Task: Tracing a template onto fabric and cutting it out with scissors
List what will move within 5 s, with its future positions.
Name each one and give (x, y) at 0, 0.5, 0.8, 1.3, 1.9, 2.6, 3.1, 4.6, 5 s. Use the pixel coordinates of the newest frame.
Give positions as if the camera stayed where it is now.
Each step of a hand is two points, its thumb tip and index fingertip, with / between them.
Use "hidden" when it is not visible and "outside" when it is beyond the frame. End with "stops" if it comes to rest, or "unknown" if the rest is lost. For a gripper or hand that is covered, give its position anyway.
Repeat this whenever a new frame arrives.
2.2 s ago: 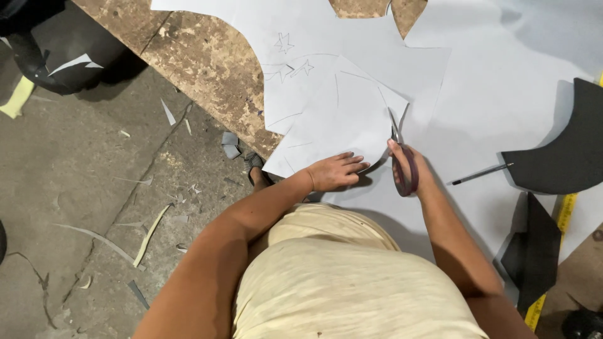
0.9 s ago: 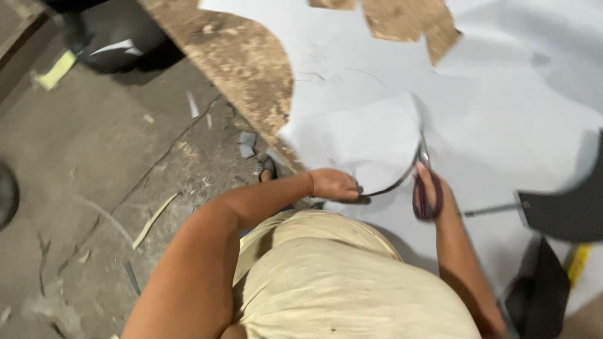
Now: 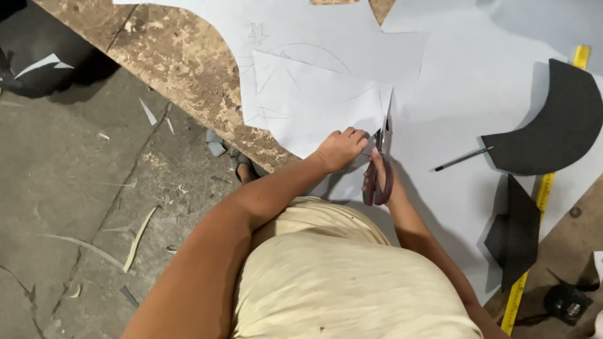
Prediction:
maroon-handled scissors: (381, 156) (385, 159) (381, 159) (386, 159) (393, 157) (400, 172) (402, 173) (425, 186) (364, 211)
curved grey fabric piece with black reverse: (318, 105) (322, 106) (325, 108) (334, 109) (338, 111) (338, 113) (339, 113) (382, 134) (377, 151)
left hand: (357, 146)/(360, 144) (365, 151)/(367, 147) (373, 153)/(375, 148) (370, 153)/(376, 148) (373, 159)/(374, 153) (369, 171)/(375, 161) (374, 172)/(376, 163) (332, 188)/(334, 187) (349, 171)/(352, 188)
right hand: (374, 147)/(367, 161) (378, 146)/(374, 160) (378, 137)/(366, 148) (391, 145)/(372, 159) (409, 148)/(383, 161) (394, 157)/(388, 170) (396, 159)/(388, 176) (431, 175)/(407, 186) (379, 198)/(361, 200)

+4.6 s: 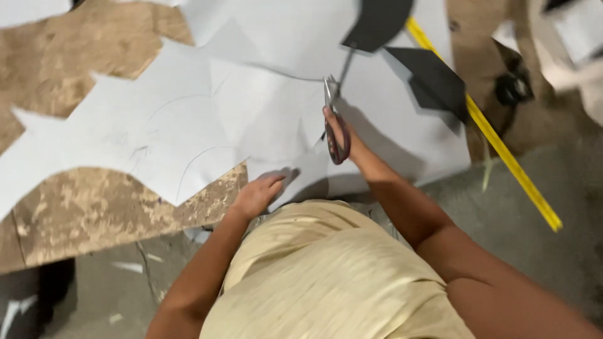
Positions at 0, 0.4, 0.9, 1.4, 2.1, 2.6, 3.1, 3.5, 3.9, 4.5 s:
maroon-handled scissors: (334, 121) (302, 185) (325, 196) (407, 110) stops
curved grey fabric piece with black reverse: (273, 118) (274, 134) (246, 186) (248, 170) (304, 136) (329, 106) (327, 115) (334, 107) (340, 134) (348, 172)
beige fabric piece: (561, 61) (561, 61) (561, 61) (561, 61) (578, 37) outside outside (595, 9) (601, 8) outside
left hand: (281, 187)/(283, 185) (268, 168)/(291, 174) (248, 177)/(257, 180) (271, 153)/(260, 147) (314, 124)/(297, 141) (327, 100)/(317, 116) (331, 106)/(309, 115) (335, 103)/(319, 107) unknown
right hand: (328, 110)/(326, 133) (301, 166)/(297, 178) (316, 170)/(305, 187) (421, 94)/(422, 90) (533, 15)/(551, 6) outside outside (511, 57)/(495, 61) (507, 54)/(491, 58) (582, 78)/(579, 94)

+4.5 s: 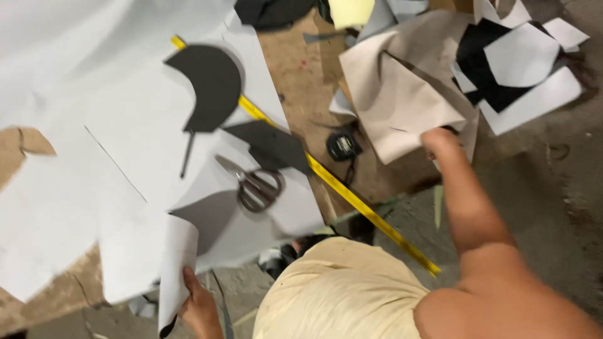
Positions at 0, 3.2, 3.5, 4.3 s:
maroon-handled scissors: hidden hidden (240, 168) (185, 227)
curved grey fabric piece with black reverse: (177, 268) outside outside (132, 229)
beige fabric piece: (407, 89) hidden hidden (264, 164)
left hand: (187, 272)/(170, 274) outside outside/(80, 329) (157, 252)/(157, 251)
right hand: (425, 136)/(428, 152) (287, 136)/(281, 133) (225, 169)/(224, 168) (172, 233)/(185, 230)

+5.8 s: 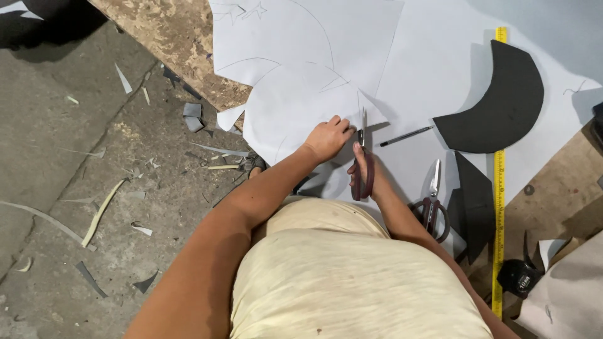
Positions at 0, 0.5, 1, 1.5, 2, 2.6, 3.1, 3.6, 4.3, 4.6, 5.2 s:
maroon-handled scissors: (363, 159) (362, 160) (366, 153) (372, 148) (370, 173) (373, 159) (376, 152) (382, 145) (396, 161) (373, 180) (357, 178)
curved grey fabric piece with black reverse: (306, 105) (305, 106) (307, 111) (307, 116) (289, 111) (302, 117) (306, 115) (313, 119) (331, 96) (312, 94) (311, 89)
left hand: (346, 134)/(351, 131) (346, 132)/(350, 131) (351, 142)/(352, 143) (349, 159)/(348, 160) (333, 148)/(344, 130) (336, 163)/(353, 145) (338, 169)/(355, 153) (347, 168)/(361, 154) (306, 77)/(298, 70) (287, 122)/(259, 97) (323, 152)/(326, 141)
right hand: (355, 142)/(353, 153) (357, 141)/(351, 158) (361, 136)/(357, 154) (364, 132)/(363, 151) (357, 165)/(360, 172) (361, 146)/(362, 156) (363, 141)/(364, 155) (370, 131)/(371, 146) (392, 147)/(385, 156) (364, 170)/(364, 176) (346, 171)/(346, 186)

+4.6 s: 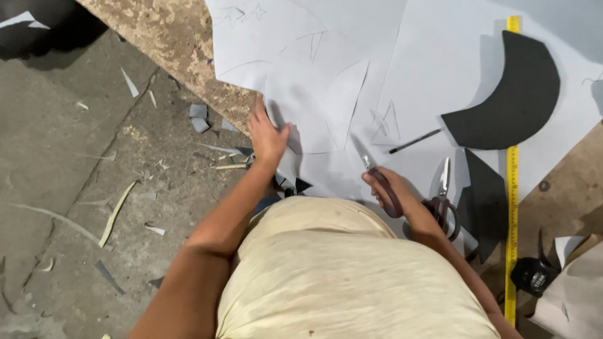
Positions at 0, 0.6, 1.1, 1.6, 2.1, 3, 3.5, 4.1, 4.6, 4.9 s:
maroon-handled scissors: (378, 181) (361, 179) (362, 174) (362, 175) (361, 171) (365, 183) (338, 183) (354, 189) (380, 195) (386, 187)
curved grey fabric piece with black reverse: (314, 94) (313, 88) (312, 90) (314, 95) (318, 102) (332, 105) (339, 111) (345, 103) (376, 86) (376, 72)
left hand: (290, 123)/(261, 99) (327, 152)/(330, 141) (331, 146)/(328, 147) (333, 147)/(329, 148) (338, 155)/(337, 155) (312, 97)/(288, 70) (329, 109)/(337, 90) (329, 106)/(331, 84) (333, 119)/(345, 46) (333, 115)/(335, 40)
right hand: (369, 171)/(369, 177) (350, 173)/(351, 187) (346, 167)/(350, 176) (347, 169)/(350, 177) (345, 164)/(349, 175) (362, 169)/(346, 178) (331, 167)/(321, 174) (349, 179)/(335, 193) (361, 209)/(358, 171) (368, 200)/(365, 172)

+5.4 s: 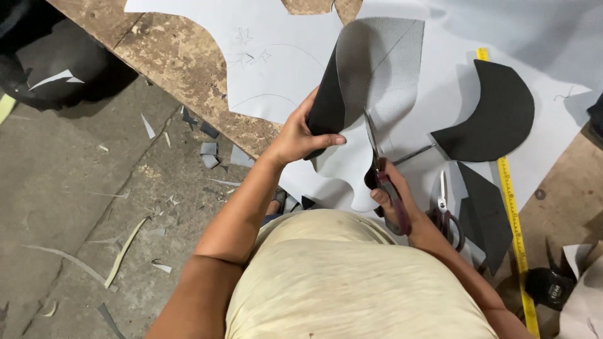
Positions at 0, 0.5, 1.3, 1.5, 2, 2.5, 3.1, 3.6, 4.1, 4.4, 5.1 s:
maroon-handled scissors: (386, 183) (385, 178) (362, 165) (362, 161) (340, 139) (409, 160) (525, 219) (328, 175) (300, 140) (300, 138) (320, 130)
curved grey fabric piece with black reverse: (363, 99) (362, 109) (346, 112) (343, 116) (325, 136) (354, 161) (490, 147) (479, 138) stops
left hand: (348, 142)/(332, 80) (357, 150)/(343, 87) (338, 160)/(334, 109) (332, 164)/(330, 114) (306, 172)/(315, 122) (331, 181)/(343, 132) (311, 138)/(323, 123) (301, 137)/(309, 125) (312, 128)/(311, 128) (309, 124)/(307, 124) (307, 122)/(307, 124)
right hand: (366, 180)/(365, 155) (369, 172)/(364, 155) (349, 148)/(362, 134) (352, 151)/(362, 136) (324, 130)/(339, 111) (402, 159)/(406, 163) (506, 188)/(510, 189) (325, 161)/(311, 180) (301, 124)/(291, 142) (303, 120)/(292, 138) (321, 112)/(314, 131)

